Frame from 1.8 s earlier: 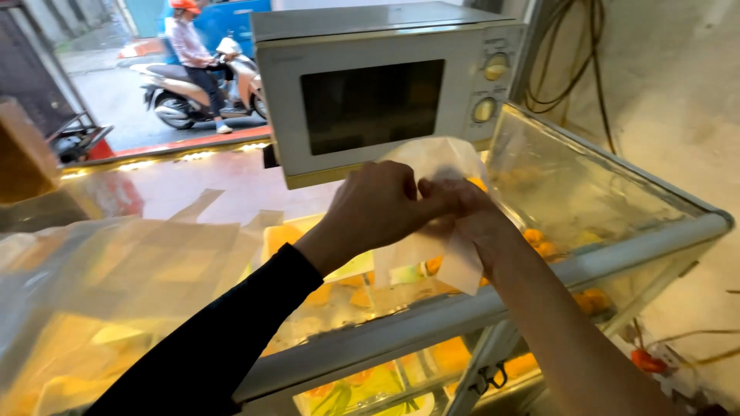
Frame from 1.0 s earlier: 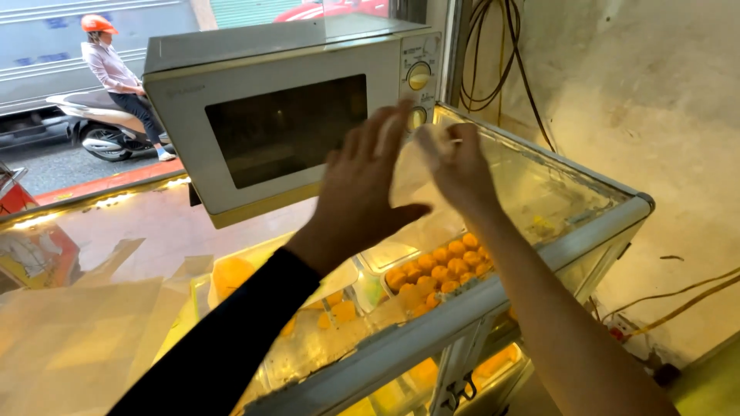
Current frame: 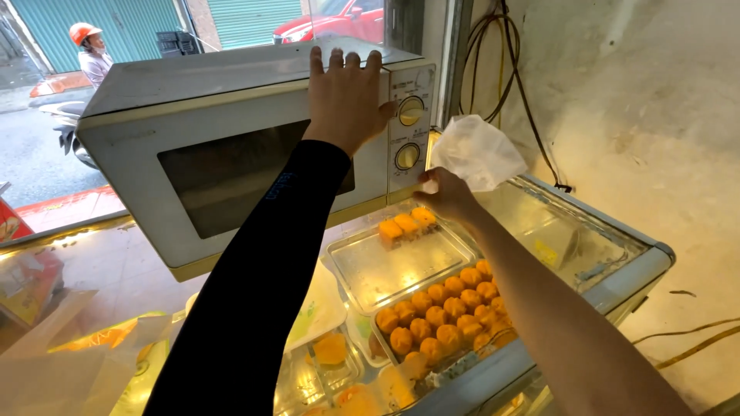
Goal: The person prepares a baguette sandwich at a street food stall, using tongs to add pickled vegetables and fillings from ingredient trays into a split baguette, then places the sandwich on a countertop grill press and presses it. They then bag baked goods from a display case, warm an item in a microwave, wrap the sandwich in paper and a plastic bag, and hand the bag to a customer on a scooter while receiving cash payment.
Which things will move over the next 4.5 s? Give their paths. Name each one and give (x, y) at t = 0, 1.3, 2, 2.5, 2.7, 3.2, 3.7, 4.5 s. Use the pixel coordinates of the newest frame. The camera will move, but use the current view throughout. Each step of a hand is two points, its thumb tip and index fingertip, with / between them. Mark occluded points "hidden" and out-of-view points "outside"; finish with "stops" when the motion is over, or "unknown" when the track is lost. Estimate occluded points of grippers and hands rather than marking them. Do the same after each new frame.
translucent plastic bag: (476, 154) (423, 210) (405, 271) (379, 231) (382, 241) (370, 214) (378, 218) (415, 255)
microwave door: (237, 179) (215, 267) (52, 326) stops
round bun: hidden hidden (301, 152) (301, 152) (301, 152) (305, 150) (307, 155) (402, 240)
left hand: (392, 104)/(377, 44) (412, 304)/(338, 263) (376, 292)/(357, 225) (350, 230)/(375, 181) (381, 228)/(384, 193) (326, 122)/(306, 121) (325, 154)/(291, 132) (415, 254)/(395, 191)
right hand: (422, 189)/(419, 174) (422, 169)/(444, 123) (444, 230)/(438, 194) (410, 181)/(388, 150) (435, 176)/(412, 125) (426, 176)/(398, 145) (426, 176)/(406, 146) (457, 207)/(444, 144)

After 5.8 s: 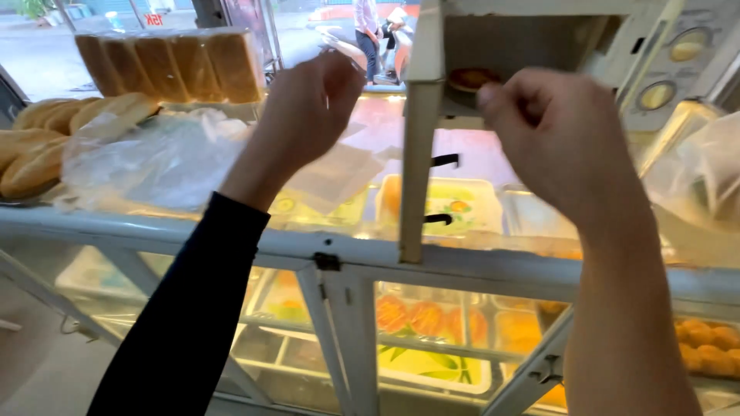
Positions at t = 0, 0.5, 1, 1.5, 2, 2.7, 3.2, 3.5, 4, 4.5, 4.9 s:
translucent plastic bag: (330, 173) (308, 152) (213, 248) (508, 308) (642, 207) (557, 177) (595, 130) (589, 158) (577, 148) (563, 135) (567, 143)
mini pizza: (472, 80) (472, 80) (472, 80) (472, 80) (472, 80) (472, 80) (472, 80) (472, 80) (478, 81) (486, 89) (521, 87)
left hand: (363, 79)/(351, 88) (291, 134)/(286, 137) (141, 247)/(156, 241) (529, 400)/(471, 341) (557, 206)/(544, 117) (561, 134)/(591, 74) (542, 149)/(586, 108) (533, 197)/(578, 116) (469, 72)/(460, 77) (467, 70)/(460, 80) (498, 67)/(503, 74)
right hand: (487, 97)/(497, 112) (323, 211)/(334, 200) (284, 262)/(279, 260) (539, 327)/(514, 314) outside (585, 140)/(622, 129) (675, 63)/(655, 31) (656, 125)/(634, 72) (634, 106)/(623, 104) (624, 85)/(624, 64) (619, 112)/(625, 72)

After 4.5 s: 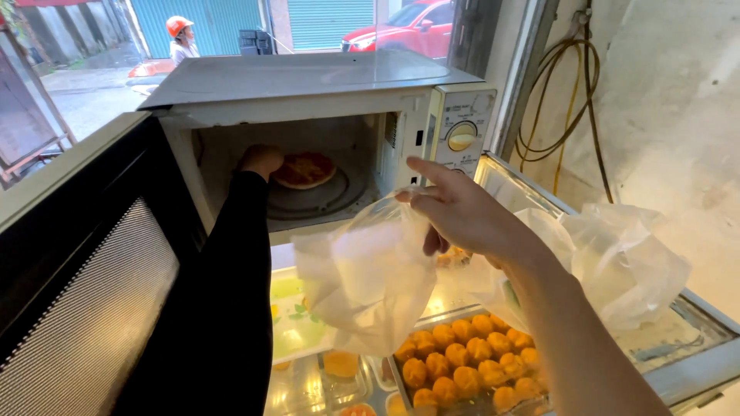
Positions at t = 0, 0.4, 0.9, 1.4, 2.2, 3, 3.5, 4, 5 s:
translucent plastic bag: (607, 266) (607, 266) (607, 266) (607, 266) (607, 266) (618, 304) (640, 256) hidden hidden
round bun: (557, 287) (557, 287) (557, 287) (557, 287) (557, 287) (557, 287) (607, 304) hidden hidden
translucent plastic bag: (368, 277) (369, 296) (382, 300) (392, 345) (441, 372) outside outside hidden hidden
mini pizza: (303, 170) (336, 167) (341, 165) (394, 306) outside outside outside hidden hidden
left hand: (277, 150)/(274, 161) (306, 147)/(316, 152) (281, 150)/(302, 152) (360, 249)/(368, 253) (428, 327)/(433, 330) (593, 248)/(665, 183) (595, 94)/(601, 89) unknown
right hand: (417, 198)/(414, 165) (419, 240)/(415, 180) (438, 255)/(439, 195) (450, 282)/(452, 220) (511, 269)/(468, 240) outside outside unknown

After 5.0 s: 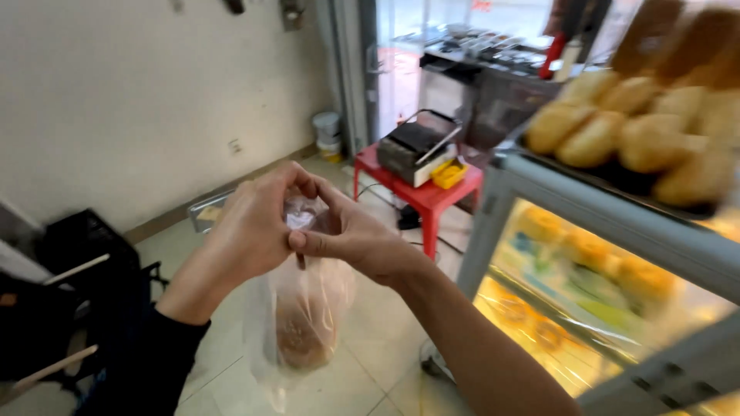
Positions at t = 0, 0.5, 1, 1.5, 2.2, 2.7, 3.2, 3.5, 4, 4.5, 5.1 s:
translucent plastic bag: (298, 312) (310, 132) (418, 36) (428, 49) outside outside outside outside outside hidden hidden
round bun: (303, 333) (313, 157) (420, 55) (417, 62) outside outside outside outside outside hidden hidden
translucent plastic bag: (330, 295) (329, 148) (435, 42) (419, 27) (739, 60) outside outside outside outside hidden hidden
metal-framed glass cabinet door: hidden hidden hidden hidden (545, 296) (545, 296) (545, 296) (545, 296) (545, 296) (549, 307) (380, 279)
left hand: (305, 228)/(304, 191) (336, 98)/(338, 82) (433, 28)/outside outside unknown
right hand: (299, 237)/(287, 181) (327, 95)/(330, 74) (438, 13)/(444, 7) (492, 16)/(515, 12) outside outside outside outside outside outside outside

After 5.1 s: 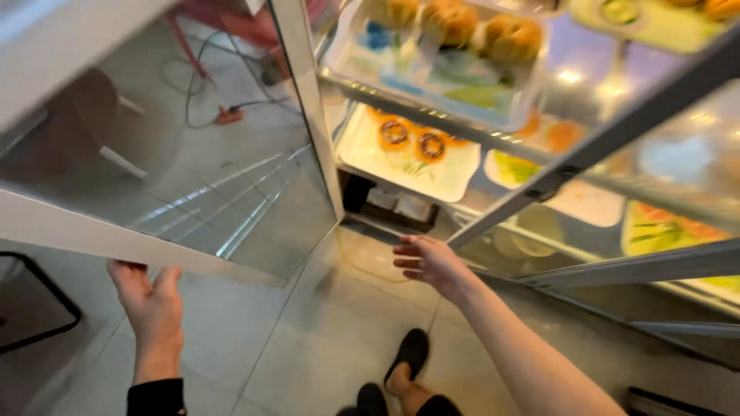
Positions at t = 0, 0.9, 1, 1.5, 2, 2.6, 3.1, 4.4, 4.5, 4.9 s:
metal-framed glass cabinet door: (185, 150) (317, 203) (317, 203) (317, 203) (317, 203) (317, 203) (280, 149) (192, 137) (188, 139) (224, 178)
bunch of banknotes: hidden (391, 187) (393, 180) (420, 229) (423, 221) (388, 227) (518, 209) (438, 222) (411, 226) (385, 245)
left hand: (179, 260)/(131, 236) (393, 189)/(391, 187) (394, 182)/(389, 181) (399, 174)/(393, 180) (390, 165)/(389, 162) (365, 234)/(366, 207) (382, 267)/(389, 238) (77, 245)/(123, 237) (70, 251)/(92, 230) (366, 246)/(363, 246)
right hand: (414, 234)/(403, 236) (416, 213)/(413, 209) (411, 215)/(418, 206) (421, 223)/(423, 219) (432, 211)/(419, 210) (387, 223)/(377, 216) (514, 210)/(494, 202) (430, 222)/(429, 214) (403, 228)/(404, 220) (379, 242)/(380, 240)

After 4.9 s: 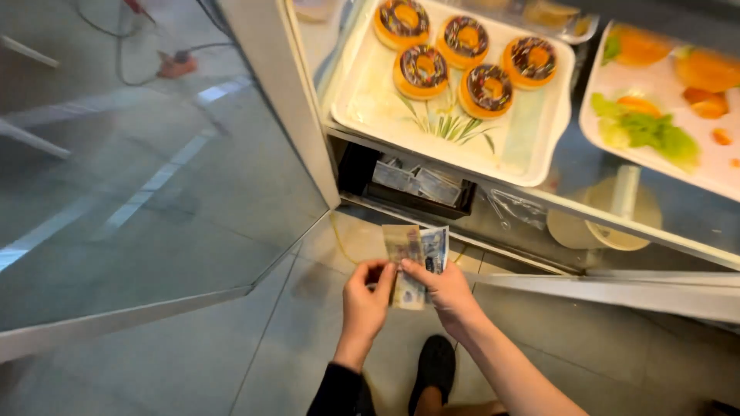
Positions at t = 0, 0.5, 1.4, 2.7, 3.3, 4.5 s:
metal-framed glass cabinet door: (139, 173) (139, 173) (139, 173) (208, 245) hidden hidden
metal-framed glass cabinet door: (624, 295) (624, 295) (624, 295) outside outside hidden
bunch of banknotes: (416, 263) (449, 231) (438, 218) outside outside outside
left hand: (386, 267)/(380, 265) (425, 163)/(417, 167) (400, 173)/(394, 171) unknown
right hand: (408, 263)/(408, 256) (443, 218)/(440, 218) (445, 209)/(427, 201) outside outside outside

